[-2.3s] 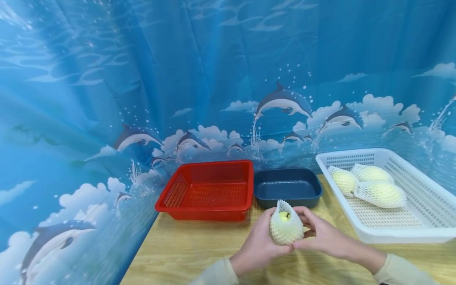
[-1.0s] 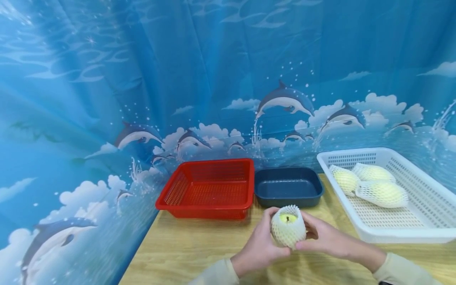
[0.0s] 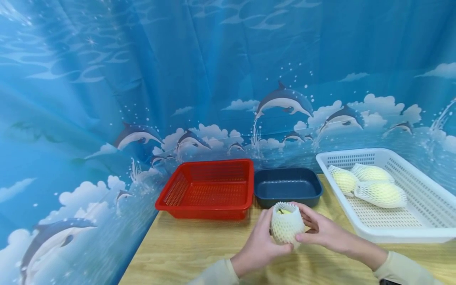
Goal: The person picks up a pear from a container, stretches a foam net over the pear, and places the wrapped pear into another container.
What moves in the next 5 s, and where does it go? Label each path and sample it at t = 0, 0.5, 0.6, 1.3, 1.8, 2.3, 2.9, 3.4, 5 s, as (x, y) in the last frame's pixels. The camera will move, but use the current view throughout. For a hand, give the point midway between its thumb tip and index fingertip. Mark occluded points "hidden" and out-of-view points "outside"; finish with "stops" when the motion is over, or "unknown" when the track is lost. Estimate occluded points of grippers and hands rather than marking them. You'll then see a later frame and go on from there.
yellow pear in white foam net: (287, 225) (290, 226) (290, 225) (286, 225) (295, 225) (319, 215) (354, 184) (357, 174) hidden
left hand: (288, 226) (287, 226) (289, 225) (285, 224) (291, 224) (311, 222) (325, 237) (342, 233) unknown
right hand: (293, 218) (293, 219) (293, 218) (293, 216) (296, 217) (319, 207) (352, 176) (353, 169) unknown

